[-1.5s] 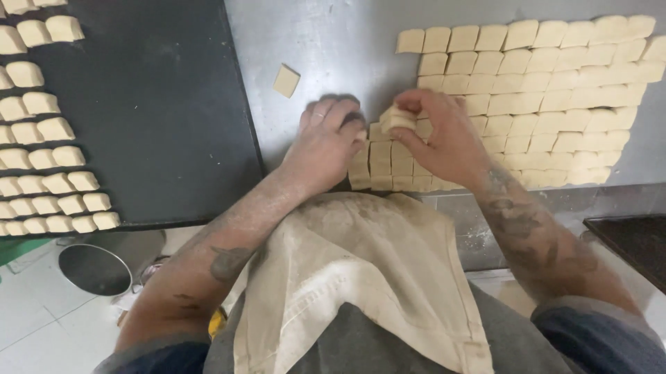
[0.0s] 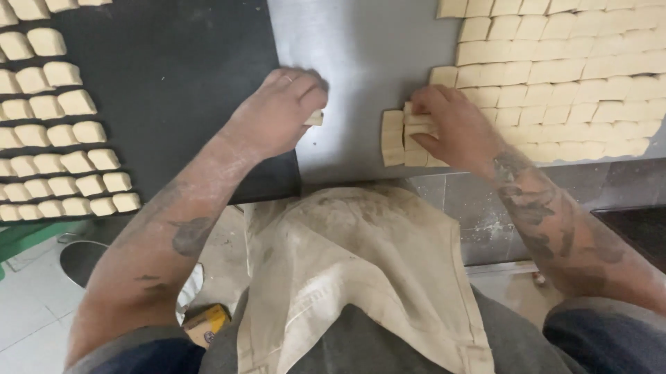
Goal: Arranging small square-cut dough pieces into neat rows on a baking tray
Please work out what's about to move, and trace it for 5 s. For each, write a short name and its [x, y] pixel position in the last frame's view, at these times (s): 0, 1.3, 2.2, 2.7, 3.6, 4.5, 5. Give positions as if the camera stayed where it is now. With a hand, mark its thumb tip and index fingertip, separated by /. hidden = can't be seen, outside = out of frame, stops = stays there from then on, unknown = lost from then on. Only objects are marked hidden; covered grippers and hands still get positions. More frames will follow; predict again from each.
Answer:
stack of dough squares: [314, 117] [57, 27] [66, 62] [83, 93] [103, 105] hidden hidden
stack of dough squares: [417, 121] [104, 35] [96, 59] [104, 93] [133, 100] hidden hidden
stack of dough squares: hidden hidden hidden hidden [398, 133] [403, 147] [398, 178]
stack of dough squares: hidden hidden hidden hidden hidden [425, 142] [421, 176]
left hand: [306, 126]/[322, 104] [85, 37]/[87, 37] [89, 81]/[89, 66] [121, 109]/[112, 92] [367, 135]/[367, 100] [405, 153]/[406, 133] [395, 194]/[406, 152]
right hand: [416, 134]/[416, 106] [121, 35]/[111, 28] [131, 79]/[119, 68] [139, 100]/[125, 92] [409, 130]/[415, 98] [423, 151]/[424, 131] [417, 184]/[417, 158]

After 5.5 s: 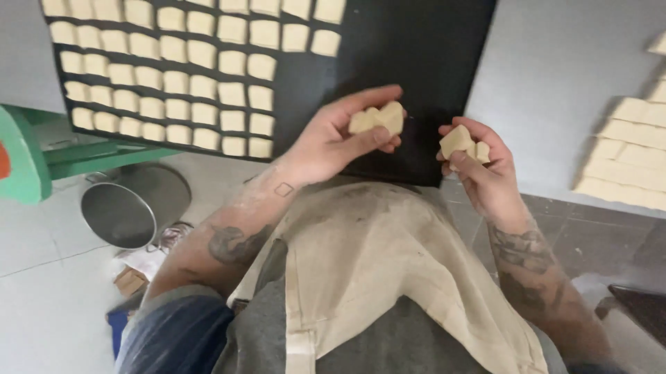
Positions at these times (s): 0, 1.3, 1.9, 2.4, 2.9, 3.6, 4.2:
stack of dough squares: [377, 121] [298, 100] [293, 124] hidden hidden hidden hidden
stack of dough squares: [463, 145] [320, 108] [316, 126] hidden hidden hidden hidden
stack of dough squares: hidden hidden hidden hidden outside outside [648, 114]
left hand: [386, 133]/[394, 88] [290, 113]/[294, 105] [287, 132]/[292, 127] [366, 148]/[374, 114] outside outside [644, 117]/[664, 91]
right hand: [453, 157]/[459, 121] [320, 110]/[318, 96] [317, 134]/[317, 133] [450, 165]/[458, 134] outside outside outside

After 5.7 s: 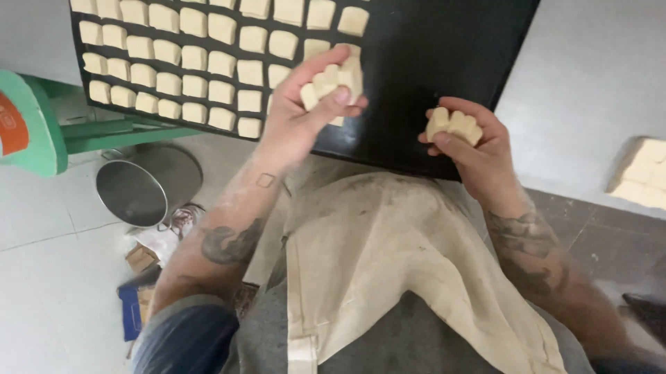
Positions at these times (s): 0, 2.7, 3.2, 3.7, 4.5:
stack of dough squares: [332, 85] outside hidden hidden outside
stack of dough squares: [453, 127] hidden outside outside outside
left hand: [352, 97]/[351, 57] outside unknown

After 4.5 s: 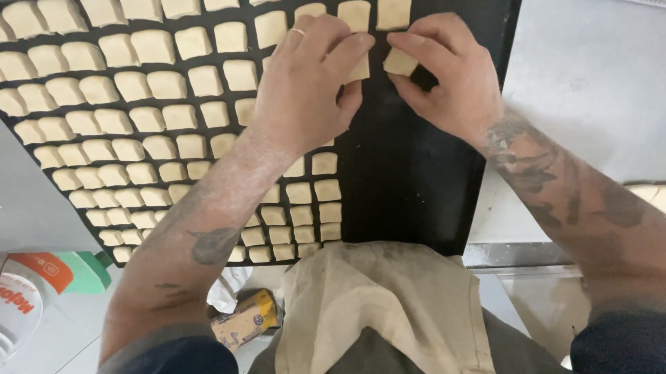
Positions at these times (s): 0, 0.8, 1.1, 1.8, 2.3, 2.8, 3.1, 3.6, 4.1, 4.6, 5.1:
stack of dough squares: hidden hidden hidden [657, 203] [625, 218] [610, 237] [632, 283] [379, 198] [365, 99] [344, 139] [335, 147]
stack of dough squares: hidden hidden hidden outside [658, 221] [654, 248] outside [524, 201] [399, 104] [409, 141] [421, 151]
left hand: [343, 70]/[362, 45] outside outside [646, 208]/[659, 201] [621, 222]/[637, 212] [605, 246]/[629, 220] [627, 303]/[657, 249] [401, 202]/[397, 182] [357, 106]/[355, 103] [355, 149]/[348, 126] [336, 159]/[356, 135]
right hand: [399, 65]/[397, 41] [420, 176]/[419, 162] [462, 280]/[461, 272] [660, 196]/outside [621, 214]/[647, 205] [621, 246]/[643, 223] [655, 285]/[662, 239] [504, 204]/[500, 169] [394, 101]/[398, 93] [399, 139]/[401, 106] [413, 152]/[401, 127]

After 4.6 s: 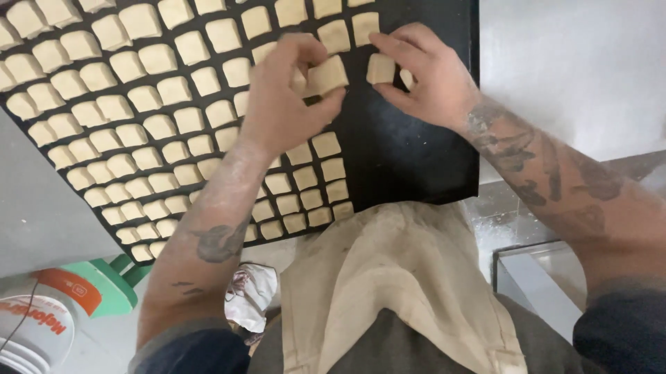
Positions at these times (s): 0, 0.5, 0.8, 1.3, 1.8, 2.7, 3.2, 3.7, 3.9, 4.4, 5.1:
stack of dough squares: [323, 76] [318, 92] [350, 113] [357, 104] hidden hidden hidden hidden hidden hidden hidden
stack of dough squares: [389, 72] [403, 79] [378, 104] [376, 101] [410, 101] hidden hidden hidden hidden hidden hidden
stack of dough squares: hidden hidden hidden hidden hidden outside outside outside outside outside [356, 134]
stack of dough squares: hidden hidden hidden hidden hidden outside outside outside outside outside [389, 135]
left hand: [336, 86]/[324, 59] [321, 107]/[335, 74] [346, 120]/[351, 90] [350, 125]/[357, 103] outside outside outside outside outside outside [351, 147]/[353, 138]
right hand: [381, 81]/[375, 41] [398, 90]/[379, 62] [380, 111]/[376, 94] [380, 117]/[374, 99] [508, 184]/[502, 175] outside outside outside outside outside [389, 137]/[386, 129]

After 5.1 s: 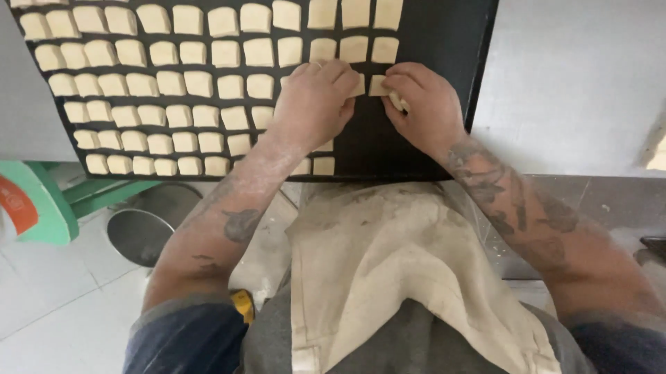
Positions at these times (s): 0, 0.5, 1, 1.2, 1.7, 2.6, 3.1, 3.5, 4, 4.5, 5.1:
stack of dough squares: [356, 85] [327, 105] [346, 136] [353, 147] [367, 139] hidden hidden hidden hidden hidden hidden
stack of dough squares: [388, 92] [410, 124] [404, 130] [383, 148] [380, 139] hidden hidden hidden hidden hidden hidden
stack of dough squares: hidden hidden hidden hidden hidden outside outside outside [650, 109] [347, 166] [359, 164]
stack of dough squares: hidden hidden hidden hidden hidden outside outside outside outside [423, 169] [376, 167]
left hand: [347, 99]/[351, 88] [333, 117]/[349, 90] [332, 140]/[352, 118] [349, 153]/[360, 133] [359, 135]/[371, 126] outside outside outside [662, 138]/outside [354, 176]/[358, 144] [358, 170]/[361, 168]
right hand: [387, 96]/[387, 84] [408, 124]/[398, 90] [398, 143]/[391, 113] [387, 152]/[378, 133] [380, 151]/[380, 145] outside outside outside outside [415, 176]/[412, 150] [381, 167]/[380, 169]

